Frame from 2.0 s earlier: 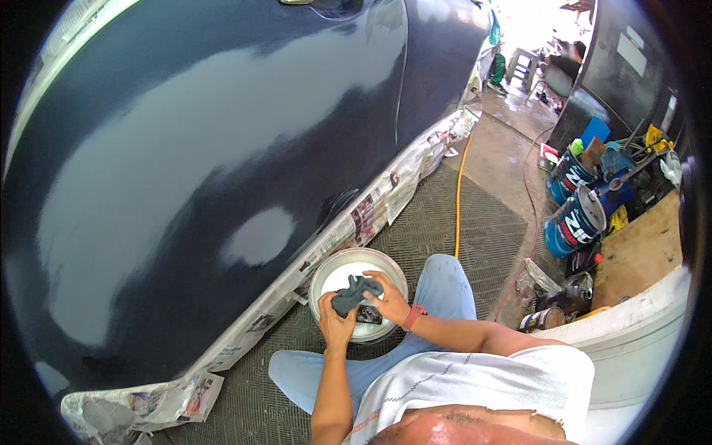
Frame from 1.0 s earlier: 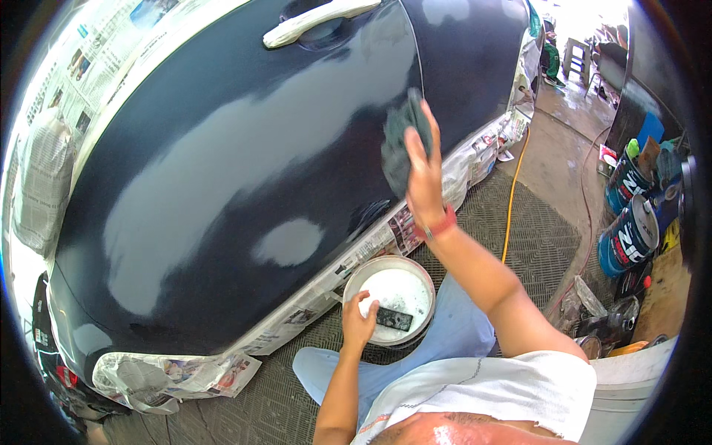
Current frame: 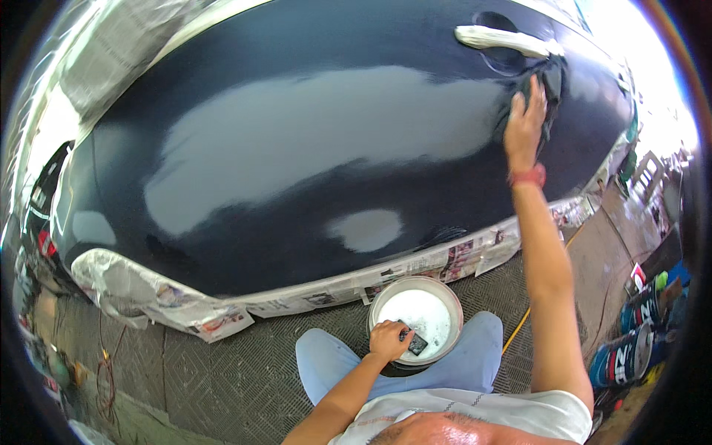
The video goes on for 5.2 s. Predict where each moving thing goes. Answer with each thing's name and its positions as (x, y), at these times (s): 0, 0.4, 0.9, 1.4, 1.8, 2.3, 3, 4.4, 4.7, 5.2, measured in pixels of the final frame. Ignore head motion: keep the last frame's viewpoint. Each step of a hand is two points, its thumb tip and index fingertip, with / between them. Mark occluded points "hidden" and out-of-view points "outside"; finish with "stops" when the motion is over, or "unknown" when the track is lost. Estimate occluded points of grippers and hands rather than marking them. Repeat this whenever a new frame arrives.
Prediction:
dark gray cloth: (538, 95) (339, 77) (232, 80) (402, 15) (277, 51) (117, 143) (234, 64) (321, 174) (152, 251) (226, 267)
left hand: (413, 333)/(405, 332) (381, 272)/(357, 243) (255, 88)/(217, 64) (432, 29)/(444, 6) (286, 60)/(282, 24) (126, 139)/(108, 134) (234, 63)/(225, 30) (342, 186)/(335, 151) (152, 243)/(138, 250) (226, 260)/(210, 270)
right hand: (517, 94)/(533, 76) (277, 129)/(279, 76) (451, 208)/(440, 191) (411, 339)/(415, 331) (415, 337)/(421, 331) (420, 335)/(425, 330) (421, 335)/(426, 330) (427, 332)/(433, 329) stops

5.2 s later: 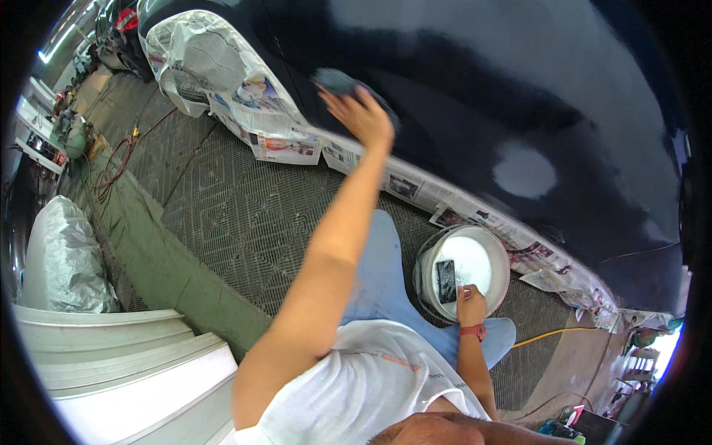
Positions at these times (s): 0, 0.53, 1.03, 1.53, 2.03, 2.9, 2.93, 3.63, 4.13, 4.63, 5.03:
dark gray cloth: (352, 96) (373, 140) (437, 174) (339, 95) (445, 151) (555, 152) (524, 155) (548, 217) (509, 148) (613, 138) (580, 235)
left hand: (360, 89)/(329, 88) (366, 124)/(354, 134) (422, 157)/(415, 171) (357, 84)/(326, 89) (465, 178)/(491, 168) (546, 172)/(576, 183) (522, 170)/(553, 180) (536, 236)/(559, 244) (500, 141)/(526, 170) (605, 146)/(635, 141) (517, 257)/(533, 227)
right hand: (461, 288)/(465, 290) (463, 289)/(467, 293) (461, 289)/(465, 291) (458, 287)/(462, 289) (519, 346)/(523, 344) (442, 377)/(439, 373) (441, 378)/(438, 373) (424, 380)/(442, 374) (517, 356)/(521, 356) (552, 219)/(525, 191) (589, 237)/(587, 216)

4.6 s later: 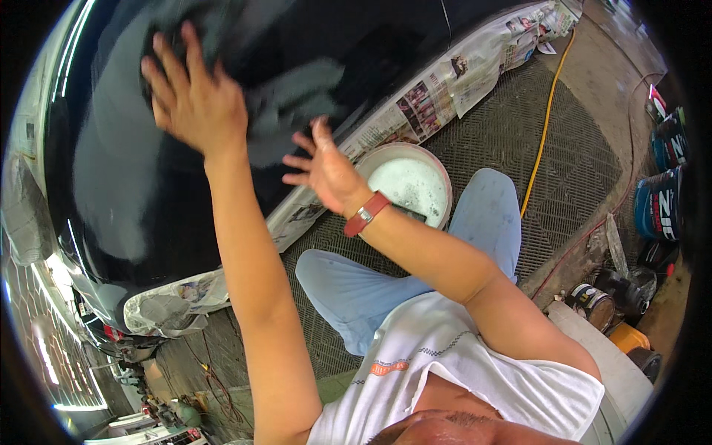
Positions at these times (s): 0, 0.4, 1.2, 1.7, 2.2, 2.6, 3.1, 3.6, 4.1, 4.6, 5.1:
dark gray cloth: (195, 61) (339, 84) outside (353, 81) (390, 67) (378, 96) (359, 121) (363, 75) (184, 129) (153, 197) (174, 271)
left hand: (217, 60)/(190, 28) (320, 199)/(305, 161) (382, 202)/(368, 189) (377, 208)/(367, 198) (378, 208)/(370, 199) (376, 209)/(367, 200) (376, 206)/(369, 201) (382, 203)/(374, 197) (327, 186)/(288, 183) (171, 183)/(135, 199) (168, 272)/(174, 284)
right hand: (317, 119)/(306, 125) (336, 76)/(322, 66) outside (321, 95)/(345, 69) (378, 57)/(410, 49) (390, 71)/(405, 78) (377, 93)/(373, 104) (341, 57)/(367, 52) (194, 160)/(162, 127) (273, 136)/(264, 113) (448, 188)/(449, 166)

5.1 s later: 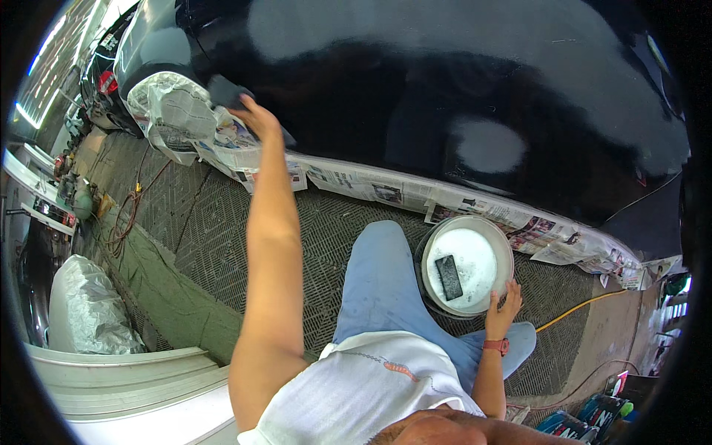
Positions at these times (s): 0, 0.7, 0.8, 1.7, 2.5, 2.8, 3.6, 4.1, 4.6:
dark gray cloth: (237, 102) (255, 98) (218, 59) (597, 35) (621, 64) (595, 74) (671, 154) (675, 160) hidden
left hand: (235, 96)/(220, 111) (267, 92)/(246, 107) (239, 60)/(214, 74) (606, 70)/(637, 68) (618, 91)/(649, 102) (597, 95)/(621, 106) (298, 253)/(308, 224) (224, 230)/(226, 224) (375, 220)/(364, 203)
right hand: (494, 292)/(508, 280) (488, 288)/(507, 275) (485, 289)/(505, 277) (489, 277)/(509, 270) (454, 303)/(469, 292) (499, 317)/(514, 308) (665, 137)/(667, 164) (669, 145)/(674, 169) unknown

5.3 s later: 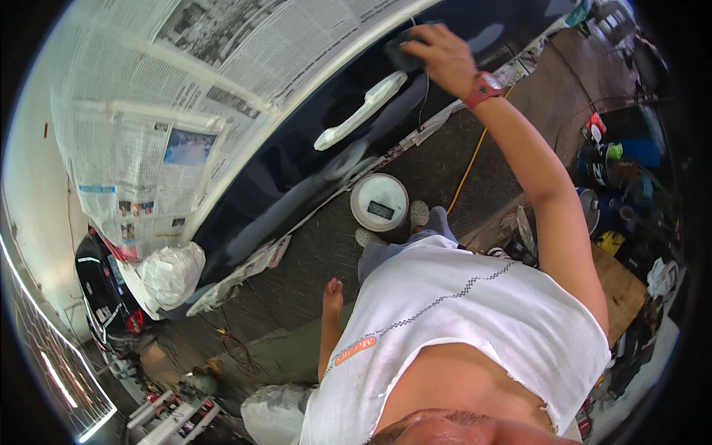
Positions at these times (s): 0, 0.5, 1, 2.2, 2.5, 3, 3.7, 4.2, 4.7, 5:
dark gray cloth: (405, 51) (311, 115) (253, 208) (358, 178) (367, 139) (365, 134) (299, 145) (330, 169) (274, 209) (316, 106)
left hand: (340, 282)/(335, 280) (342, 288)/(338, 286) (310, 295)/(307, 292) (285, 290)/(282, 285) (285, 294)/(283, 289) (291, 296)/(288, 290) (287, 297)/(285, 292) (287, 293)/(283, 287) (255, 208)/(271, 192) (304, 134)/(321, 101)
right hand: (419, 58)/(400, 49) (323, 119)/(305, 116) (266, 209)/(254, 201) (377, 165)/(373, 150) (364, 131)/(371, 112) (367, 148)/(352, 127) (286, 157)/(302, 123) (315, 173)/(333, 145) (280, 240)/(296, 187) (409, 221)/(423, 200)

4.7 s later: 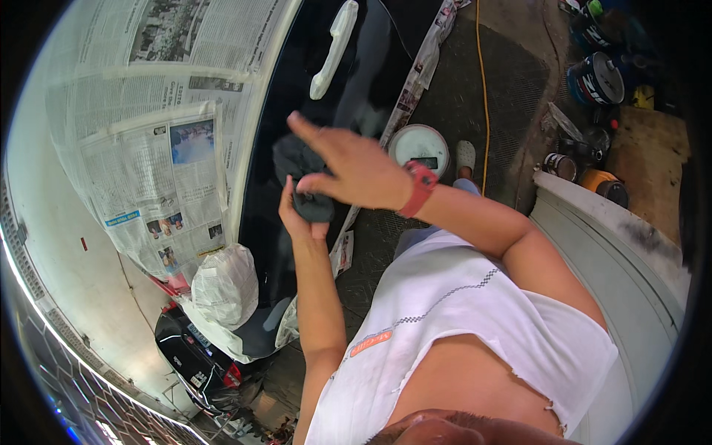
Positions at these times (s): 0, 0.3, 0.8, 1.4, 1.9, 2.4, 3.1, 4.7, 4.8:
dark gray cloth: (303, 176) (288, 53) (291, 55) (288, 66) (408, 102) (358, 84) (371, 61) (374, 79) (382, 55)
left hand: (281, 180)/(294, 162) (291, 82)/(290, 45) (305, 77)/(315, 64) (305, 84)/(307, 67) (430, 129)/(413, 121) (400, 239)/(388, 234) (382, 256)/(378, 252) unknown
right hand: (307, 184)/(300, 122) (440, 126)/(443, 102) (488, 141)/(490, 130) (494, 118)/(493, 109) (409, 101)/(406, 98) (347, 89)/(345, 72) (358, 73)/(350, 52) (358, 77)/(378, 58) (370, 49)/(389, 33)

